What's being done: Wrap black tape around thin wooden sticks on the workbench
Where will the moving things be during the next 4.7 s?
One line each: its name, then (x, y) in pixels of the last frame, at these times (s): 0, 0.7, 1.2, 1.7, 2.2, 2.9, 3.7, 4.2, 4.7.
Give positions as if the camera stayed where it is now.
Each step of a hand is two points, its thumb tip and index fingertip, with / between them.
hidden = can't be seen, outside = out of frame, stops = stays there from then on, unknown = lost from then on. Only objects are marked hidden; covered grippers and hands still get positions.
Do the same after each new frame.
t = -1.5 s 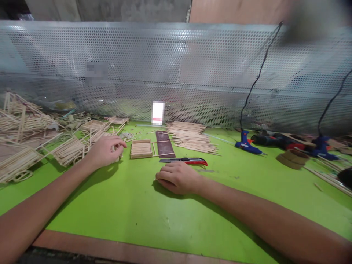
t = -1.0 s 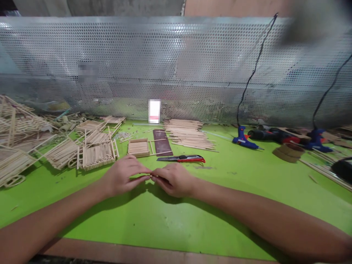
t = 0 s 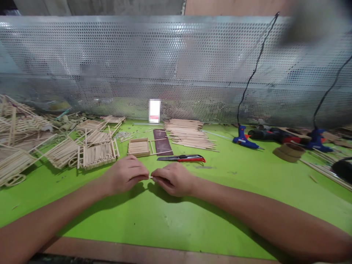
red and black utility knife: (182, 158) (182, 158) (182, 158) (182, 158) (182, 158) (182, 158) (178, 158) (178, 159) (165, 181)
short thin wooden stick: (151, 177) (153, 175) (151, 174) (151, 174) (150, 175) (150, 176) (155, 178) (155, 182) (151, 191)
left hand: (148, 176)/(149, 177) (145, 175)/(148, 175) (146, 175)/(149, 175) (147, 175)/(149, 176) (148, 176)/(144, 180) (144, 168)/(145, 170) (148, 172)/(145, 172) (150, 181)/(156, 182) (148, 185)/(153, 188)
right hand: (155, 179)/(152, 178) (155, 178)/(153, 177) (154, 178)/(152, 177) (154, 176)/(153, 176) (154, 177)/(154, 178) (153, 177)/(152, 178) (177, 162)/(176, 157) (181, 164)/(180, 160) (175, 182)/(173, 183)

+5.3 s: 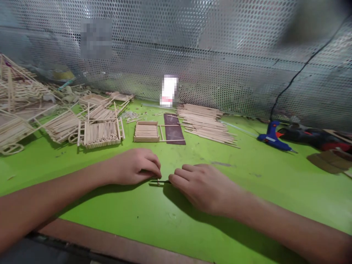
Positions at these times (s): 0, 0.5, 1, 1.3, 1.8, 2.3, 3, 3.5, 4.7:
left hand: (157, 174)/(161, 178) (159, 176)/(161, 179) (160, 175)/(162, 180) (160, 176)/(161, 180) (155, 176)/(160, 179) (154, 178)/(162, 179) (154, 178)/(163, 179) (157, 182)/(150, 185) (161, 181)/(152, 187)

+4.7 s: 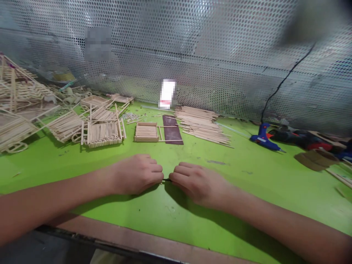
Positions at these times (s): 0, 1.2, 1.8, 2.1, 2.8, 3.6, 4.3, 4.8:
red and black utility knife: (167, 180) (164, 179) (162, 179) (161, 178) (161, 178) (160, 179) (162, 179) (156, 178)
short thin wooden stick: (163, 181) (159, 180) (159, 176) (158, 176) (160, 178) (159, 177) (158, 177) (154, 176)
left hand: (161, 179)/(152, 183) (154, 186)/(165, 177) (157, 178)/(154, 179) (156, 177)/(150, 181) (161, 183)/(161, 177) (159, 181)/(160, 178) (159, 178)/(153, 179) (152, 176)/(147, 178)
right hand: (178, 181)/(176, 187) (171, 180)/(170, 182) (171, 180)/(168, 182) (171, 180)/(167, 182) (168, 183)/(165, 182) (168, 183)/(164, 181) (172, 183)/(167, 183) (165, 182)/(162, 182)

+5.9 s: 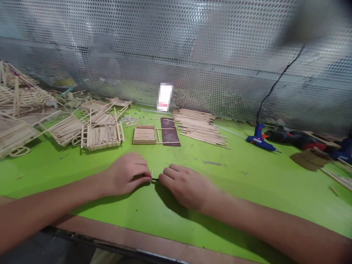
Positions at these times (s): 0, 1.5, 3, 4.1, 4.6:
red and black utility knife: (157, 180) (152, 179) (167, 162) (193, 158) (193, 158)
short thin wooden stick: (152, 177) (147, 177) (147, 179) (154, 187) (157, 181)
left hand: (152, 178)/(148, 180) (148, 177)/(142, 180) (148, 184)/(147, 176) (150, 189)/(161, 181) (144, 196)/(157, 191)
right hand: (165, 183)/(161, 183) (163, 183)/(158, 183) (168, 163)/(165, 161) (156, 184)/(159, 187) (157, 185)/(162, 190)

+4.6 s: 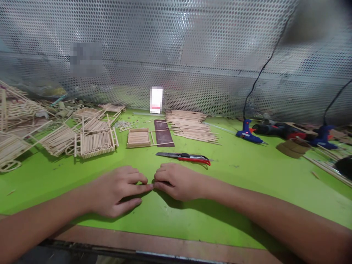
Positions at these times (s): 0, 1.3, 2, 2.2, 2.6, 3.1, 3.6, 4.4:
red and black utility knife: (184, 157) (184, 157) (184, 157) (184, 157) (174, 155) (175, 154) (156, 177) (152, 178)
short thin wooden stick: (153, 183) (150, 182) (148, 186) (146, 184) (144, 178) (140, 182) (144, 183) (148, 182)
left hand: (140, 198)/(153, 192) (147, 184)/(148, 183) (147, 188)/(153, 180) (146, 185)/(150, 182) (142, 178)/(152, 175) (141, 177)/(148, 178) (143, 175)/(147, 177) (138, 176)/(154, 179)
right hand: (153, 186)/(159, 190) (152, 180)/(155, 183) (150, 188)/(152, 188) (158, 170)/(157, 171) (170, 156)/(173, 154) (171, 155)/(176, 155) (164, 175)/(164, 175) (163, 178)/(161, 178)

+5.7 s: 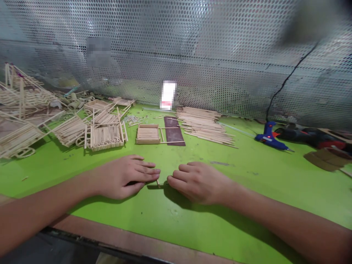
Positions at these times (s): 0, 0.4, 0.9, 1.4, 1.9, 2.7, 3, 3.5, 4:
red and black utility knife: (166, 182) (165, 183) (163, 184) (159, 184) (160, 184) (162, 184) (162, 184) (156, 184) (156, 184)
left hand: (145, 183)/(163, 179) (149, 182)/(164, 179) (154, 180)/(147, 187) (150, 183)/(147, 183) (157, 185)/(159, 180) (157, 185)/(158, 181) (154, 183)/(158, 179) (151, 182)/(146, 184) (154, 186)/(153, 182)
right hand: (174, 184)/(174, 185) (175, 185)/(174, 186) (174, 185)/(174, 187) (166, 184)/(168, 184) (167, 185)/(168, 185) (167, 185)/(168, 186) (169, 184)/(169, 186) (163, 185)/(164, 184) (164, 185)/(165, 184)

